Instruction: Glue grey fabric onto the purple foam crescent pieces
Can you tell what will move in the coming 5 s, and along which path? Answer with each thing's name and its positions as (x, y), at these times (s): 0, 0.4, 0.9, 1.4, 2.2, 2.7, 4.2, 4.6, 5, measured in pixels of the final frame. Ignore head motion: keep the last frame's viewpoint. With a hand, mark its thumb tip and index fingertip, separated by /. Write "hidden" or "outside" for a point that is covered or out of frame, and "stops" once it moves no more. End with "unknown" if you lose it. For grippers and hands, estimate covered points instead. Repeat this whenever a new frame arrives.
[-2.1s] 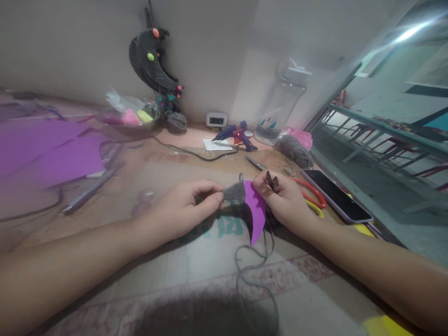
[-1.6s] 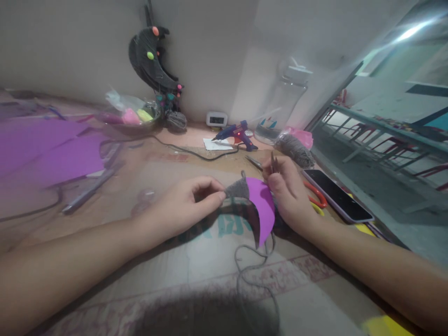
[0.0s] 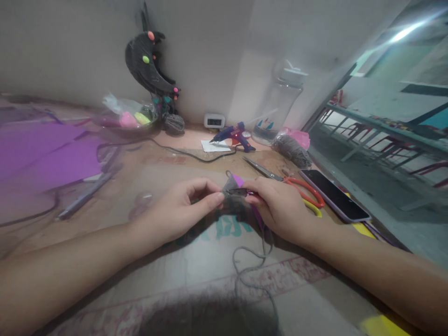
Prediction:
purple crescent partly wrapped in grey yarn: (237, 185) (236, 184) (236, 186) (236, 186) (247, 188) (249, 194) (249, 195) (251, 190) (250, 190)
small pink thread snips: (242, 192) (242, 192) (242, 194) (242, 195) (255, 184) (270, 187) (270, 184) (272, 178) (269, 176)
left hand: (226, 195)/(221, 205) (225, 195)/(221, 206) (226, 198)/(222, 208) (226, 197)/(223, 205) (224, 193)/(223, 201) (223, 193)/(222, 200) (224, 205)/(226, 209) (225, 201)/(224, 205) (227, 200)/(227, 206)
right hand: (246, 195)/(240, 191) (245, 197)/(240, 189) (244, 198)/(240, 193) (242, 199)/(238, 191) (254, 192)/(251, 179) (253, 185)/(259, 196) (252, 181)/(259, 195) (256, 177)/(265, 191) (253, 176)/(260, 191)

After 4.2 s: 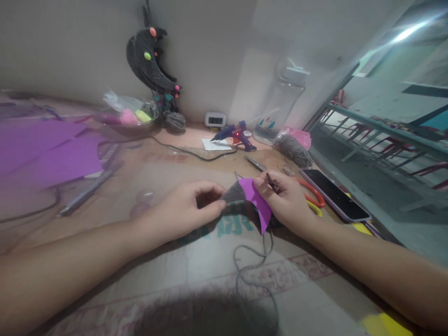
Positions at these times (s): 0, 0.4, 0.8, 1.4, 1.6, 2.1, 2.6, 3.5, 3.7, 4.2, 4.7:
purple crescent partly wrapped in grey yarn: (251, 193) (252, 189) (252, 189) (251, 192) (250, 192) (252, 189) (239, 174) (238, 175) (238, 175) (237, 174) (250, 174)
small pink thread snips: (272, 183) (274, 177) (270, 175) (268, 177) (267, 178) (266, 167) (243, 188) (242, 191) (242, 190) (240, 192) (267, 164)
left hand: (225, 203)/(227, 207) (226, 199)/(225, 204) (229, 198)/(228, 204) (229, 197)/(226, 204) (226, 196)/(223, 206) (225, 190)/(217, 206) (228, 192)/(223, 199) (229, 195)/(222, 203) (228, 194)/(221, 202) (228, 195)/(223, 202) (224, 189)/(220, 198)
right hand: (254, 180)/(260, 194) (257, 176)/(266, 190) (255, 175)/(261, 190) (252, 177)/(259, 190) (252, 178)/(259, 191) (262, 174)/(260, 171) (246, 196)/(241, 187) (245, 197)/(241, 189) (245, 196)/(241, 190) (244, 199)/(239, 190) (265, 171)/(258, 165)

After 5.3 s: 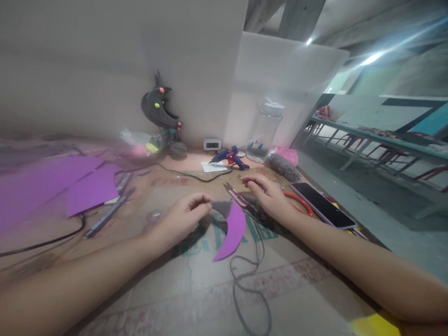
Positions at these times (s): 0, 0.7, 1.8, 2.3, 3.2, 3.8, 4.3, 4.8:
purple crescent partly wrapped in grey yarn: (234, 223) (233, 209) (232, 208) (231, 192) (230, 192) (226, 193) (231, 199) (238, 198)
blue hot glue gun: (230, 156) (230, 156) (230, 156) (230, 156) (230, 155) (275, 176) (272, 202) (264, 214)
left hand: (213, 206)/(214, 209) (212, 193)/(208, 196) (219, 207)/(213, 219) (211, 193)/(211, 202) (214, 194)/(208, 208) (210, 192)/(205, 207) (215, 199)/(209, 214) (222, 211)/(221, 216)
right hand: (249, 182)/(242, 181) (236, 209)/(238, 212) (240, 211)/(241, 220) (252, 188)/(257, 196) (233, 164)/(234, 159) (262, 187)/(261, 185) (254, 214)/(248, 212) (249, 228)/(243, 226)

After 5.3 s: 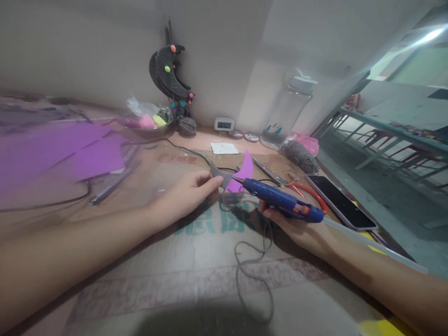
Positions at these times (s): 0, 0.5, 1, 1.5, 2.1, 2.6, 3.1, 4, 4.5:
purple crescent partly wrapped in grey yarn: (240, 177) (238, 180) (239, 181) (239, 180) (240, 181) (238, 182) (239, 183) (236, 188) (240, 182)
blue hot glue gun: (280, 200) (274, 204) (274, 205) (273, 205) (275, 205) (277, 202) (278, 201) (278, 197) (296, 177)
right hand: (263, 207)/(262, 210) (258, 216)/(262, 208) (257, 215)/(260, 207) (256, 215)/(260, 207) (259, 213)/(261, 203) (260, 209)/(263, 203) (261, 207)/(267, 202) (263, 202)/(264, 194) (285, 180)/(277, 195)

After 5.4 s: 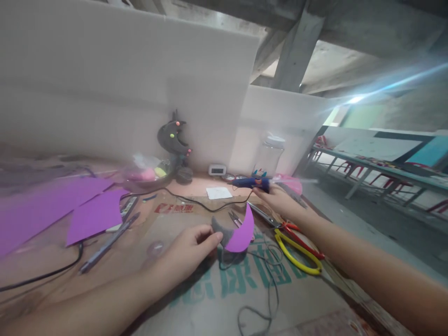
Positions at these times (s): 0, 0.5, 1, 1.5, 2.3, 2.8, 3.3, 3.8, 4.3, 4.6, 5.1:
purple crescent partly wrapped in grey yarn: (240, 239) (239, 235) (234, 222) (233, 225) (234, 247) (236, 251) (240, 262) (242, 264) (233, 223) (238, 232) (235, 236)
blue hot glue gun: (253, 184) (234, 184) stops
grey yarn strand: (270, 299) (270, 299) (269, 293) (258, 333) (267, 312) (267, 308) (268, 308) (269, 310) (270, 300) (270, 306) (270, 310)
left hand: (223, 232)/(214, 251) (222, 231)/(213, 251) (219, 221)/(210, 243) (217, 225)/(208, 246) (220, 236)/(213, 252) (220, 236)/(218, 251) (224, 244)/(230, 252) (224, 245)/(224, 258) (215, 223)/(208, 243) (223, 236)/(221, 242) (221, 227)/(215, 239)
right hand: (253, 188)/(251, 188) (237, 186)/(239, 190) (244, 221)/(239, 229) (228, 267)/(230, 276) (248, 224)/(246, 227) (250, 225)/(249, 229) (250, 220)/(251, 225) (249, 213)/(248, 217) (250, 216)/(244, 224) (240, 229)/(241, 244) (239, 240)/(235, 222)

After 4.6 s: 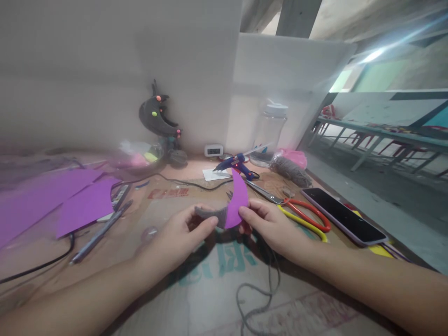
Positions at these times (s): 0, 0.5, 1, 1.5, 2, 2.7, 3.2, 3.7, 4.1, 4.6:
purple crescent partly wrapped in grey yarn: (234, 212) (231, 216) (238, 234) (240, 240) (241, 241) (244, 238) (239, 232) (242, 236) stops
left hand: (218, 217)/(217, 223) (214, 208)/(210, 221) (220, 219)/(217, 232) (223, 225)/(218, 237) (224, 227)/(220, 239) (226, 248)/(231, 242) (232, 248)/(229, 250) (231, 244)/(230, 251) (230, 240)/(235, 246) (230, 244)/(228, 253)
right hand: (235, 209)/(239, 223) (236, 220)/(231, 202) (233, 224)/(231, 219) (232, 220)/(235, 225) (231, 220)/(237, 226) (230, 225)/(237, 227) (234, 230)/(228, 225) (232, 235)/(233, 231) (229, 227)/(232, 229) (232, 233)/(232, 230)

